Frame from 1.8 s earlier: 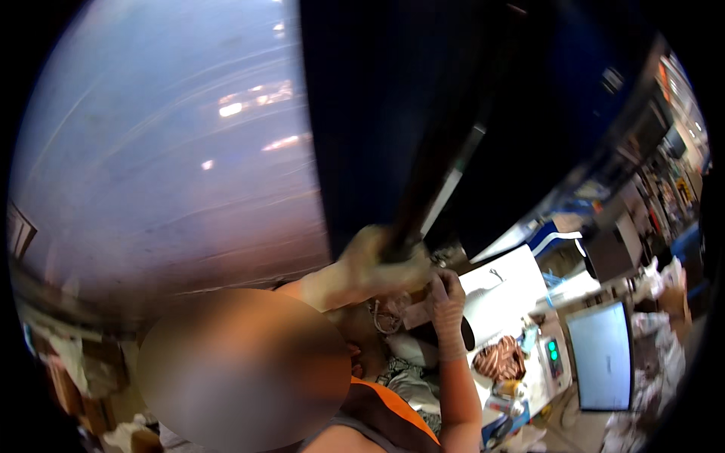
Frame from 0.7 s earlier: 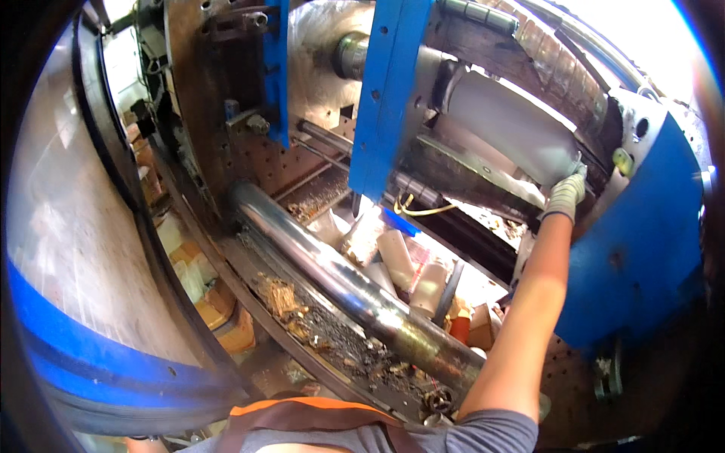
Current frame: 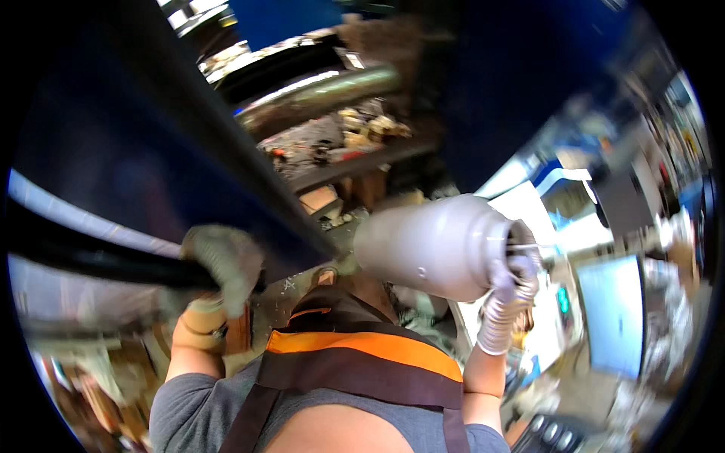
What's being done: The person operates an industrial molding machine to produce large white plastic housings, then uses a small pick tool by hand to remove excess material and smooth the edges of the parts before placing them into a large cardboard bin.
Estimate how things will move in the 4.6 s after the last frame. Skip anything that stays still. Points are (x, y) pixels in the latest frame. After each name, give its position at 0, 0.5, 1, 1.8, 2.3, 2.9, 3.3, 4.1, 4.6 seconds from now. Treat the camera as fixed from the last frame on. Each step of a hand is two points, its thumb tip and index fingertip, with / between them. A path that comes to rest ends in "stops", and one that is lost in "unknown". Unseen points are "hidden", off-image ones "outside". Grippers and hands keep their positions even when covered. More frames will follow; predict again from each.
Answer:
blue sliding machine door with window: (102, 226) (539, 152) outside stops
white plastic housing: (442, 247) (460, 350) (481, 389) outside outside (458, 426) (436, 419) (438, 445) (439, 449)
plastic ring with sprue stem: (528, 249) (485, 367) (489, 395) outside outside (440, 446) (432, 431) outside outside
left hand: (195, 297)/(233, 301) (571, 140)/(564, 152) (477, 362)/(529, 345) outside outside (433, 443)/(445, 448) (421, 433)/(445, 428) outside outside
right hand: (494, 261)/(501, 266) (462, 361)/(465, 365) (475, 398)/(479, 397) outside outside outside outside outside outside

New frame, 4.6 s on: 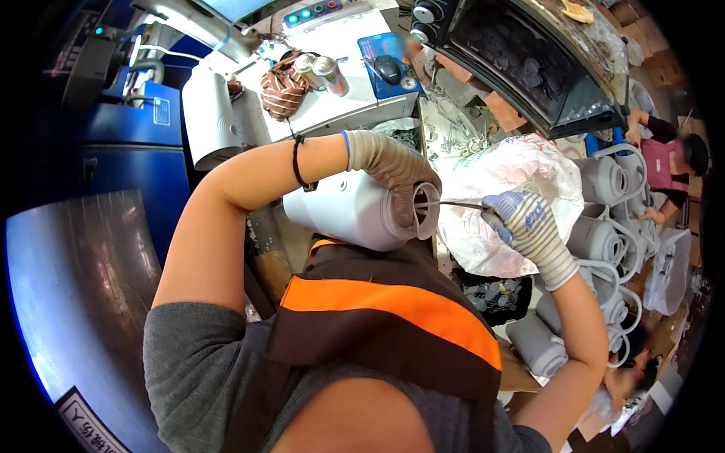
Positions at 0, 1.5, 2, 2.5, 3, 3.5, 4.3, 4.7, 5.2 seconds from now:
white plastic housing: (353, 210) (359, 164) (387, 129) (437, 115) (498, 194) (516, 202) (500, 190) (503, 176) (337, 158)
red-handled cutters: (489, 212) (438, 232) (418, 214) (507, 218) hidden hidden hidden hidden (511, 225)
plastic ring with sprue stem: (425, 210) (422, 200) (424, 178) (529, 195) hidden hidden hidden hidden hidden
left hand: (403, 230)/(430, 211) (407, 232)/(425, 191) (412, 182)/(417, 154) (434, 144)/(439, 112) (485, 231)/(489, 202) (507, 232)/(530, 211) (520, 230)/(520, 223) (513, 202)/(507, 180) (305, 133)/(294, 126)
right hand: (488, 213)/(490, 200) (434, 232)/(443, 242) (423, 194)/(410, 218) (526, 198)/(529, 196) (520, 196)/(523, 194) (556, 204)/(563, 198) (541, 195)/(552, 194) (547, 174)/(549, 157) (495, 46)/(505, 40)

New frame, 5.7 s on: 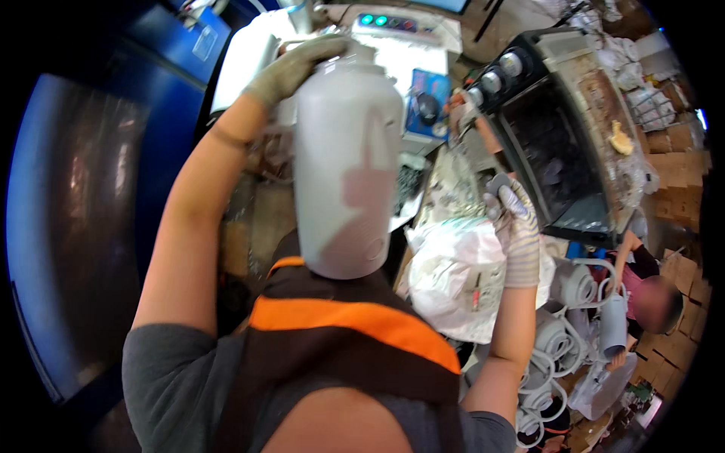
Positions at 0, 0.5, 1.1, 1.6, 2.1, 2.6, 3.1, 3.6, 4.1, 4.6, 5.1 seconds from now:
white plastic housing: (348, 164) (369, 191) (363, 194) (367, 193) (367, 191) (368, 193) (369, 192) (362, 187) (351, 187) (353, 189) (352, 195)
dark grey round disc: (497, 185) (389, 273) (385, 273) (394, 267) (388, 270) (387, 272) (380, 278) (385, 280) (387, 274) (384, 272) (377, 280)
left hand: (335, 66)/(347, 50) (383, 79)/(382, 81) (365, 78)/(372, 88) (366, 78)/(374, 87) (370, 77)/(379, 90) (369, 79)/(379, 90) (367, 77)/(378, 86) (355, 75)/(371, 82) (346, 71)/(364, 75) (347, 73)/(365, 76) (344, 77)/(366, 78)
right hand: (504, 189)/(500, 179) (396, 277)/(394, 270) (395, 273)/(394, 270) (402, 267)/(400, 265) (394, 268)/(394, 266) (392, 269)/(395, 270) (387, 270)/(390, 273) (385, 265)/(389, 270) (397, 276)/(394, 266) (393, 271)/(393, 270) (385, 274)/(389, 273)

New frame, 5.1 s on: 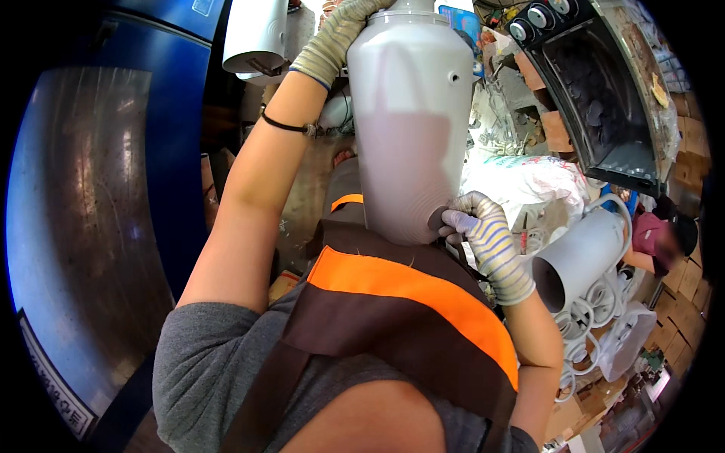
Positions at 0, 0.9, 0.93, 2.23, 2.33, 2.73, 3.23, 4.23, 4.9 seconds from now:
white plastic housing: (410, 125) (394, 125) (395, 127) (388, 120) (385, 117) (380, 115) (420, 92) (424, 95) (421, 88)
dark grey round disc: (439, 220) (441, 210) (442, 211) (441, 204) (442, 197) (431, 194) (496, 164) (489, 206) (487, 187)
left hand: outside/(414, 1) outside outside outside (337, 2)/(359, 4) (332, 10)/(350, 11) outside outside outside
right hand: (448, 212)/(451, 211) (446, 207)/(448, 205) (446, 208)/(447, 206) (425, 220)/(447, 197) (418, 217)/(446, 189) (410, 211)/(437, 182) (507, 189)/(485, 167) (503, 201)/(480, 185) (492, 200)/(489, 179)

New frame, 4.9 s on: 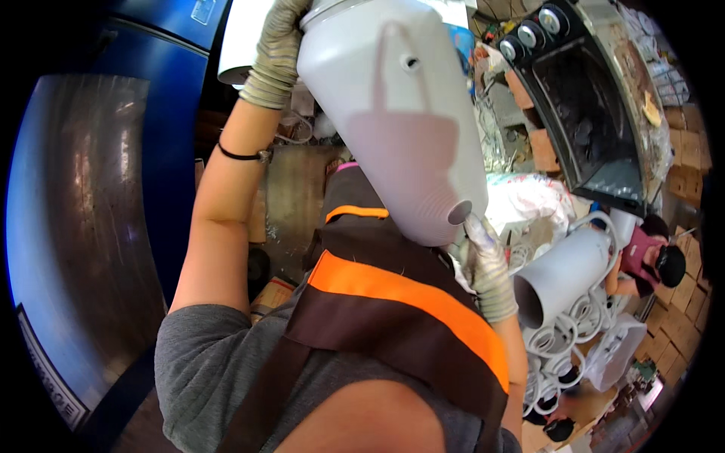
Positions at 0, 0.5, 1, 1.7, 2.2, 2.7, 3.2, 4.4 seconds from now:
blue sliding machine door with window: (79, 232) (79, 232) (79, 232) (79, 232) (79, 232) (79, 232) (51, 212) hidden
white plastic housing: (397, 119) (367, 118) (283, 12) (268, 34) (259, 31) stops
white plastic housing: (241, 40) (251, 32) (197, 114) (231, 182) (232, 174) (325, 170) (405, 227) (471, 375)
left hand: outside (246, 59)/(251, 65) (204, 170)/(204, 162) (229, 204)/(236, 203) (232, 192)/(240, 191) (156, 93)/(166, 90) unknown
right hand: (467, 222)/(469, 201) (450, 182)/(455, 165) (329, 47)/(342, 39) (305, 78)/(320, 57) (290, 88)/(310, 72) (360, 203)/(366, 191) (412, 282)/(418, 274) (431, 433)/(435, 427)

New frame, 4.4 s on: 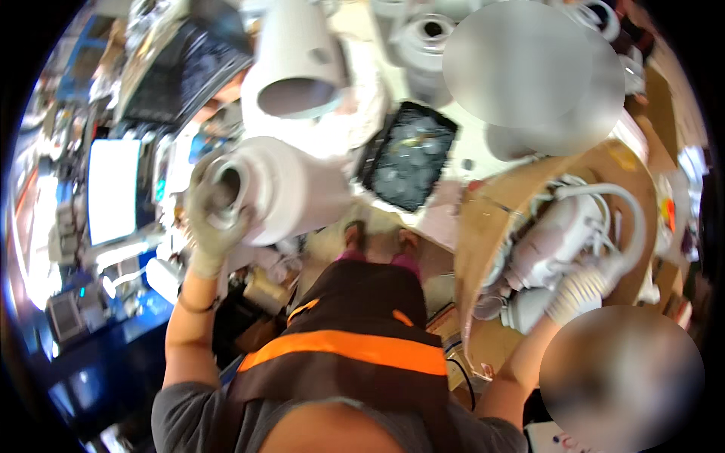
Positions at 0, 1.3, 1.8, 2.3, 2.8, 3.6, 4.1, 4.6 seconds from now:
white plastic housing: (278, 190) (246, 193) (249, 196) (217, 219) (213, 206) hidden outside outside
white plastic housing with dark side grip: (297, 59) (297, 59) (297, 59) (297, 59) (297, 59) (310, 39) (236, 87) (257, 151)
curved white plastic carry handle: (629, 215) (264, 89) (209, 78) (180, 90) (185, 79) hidden outside hidden
left hand: (254, 201)/(233, 187) (213, 219)/(200, 169) (206, 148)/(224, 132) (181, 122)/(203, 119) (192, 128)/(212, 111) (360, 85)/(348, 82) (188, 123)/(202, 121) (192, 180)/(197, 178)
right hand: (615, 245)/(610, 233) (307, 106)/(297, 121) (250, 239)/(264, 176) (209, 283)/(201, 220) (183, 262)/(183, 204) unknown

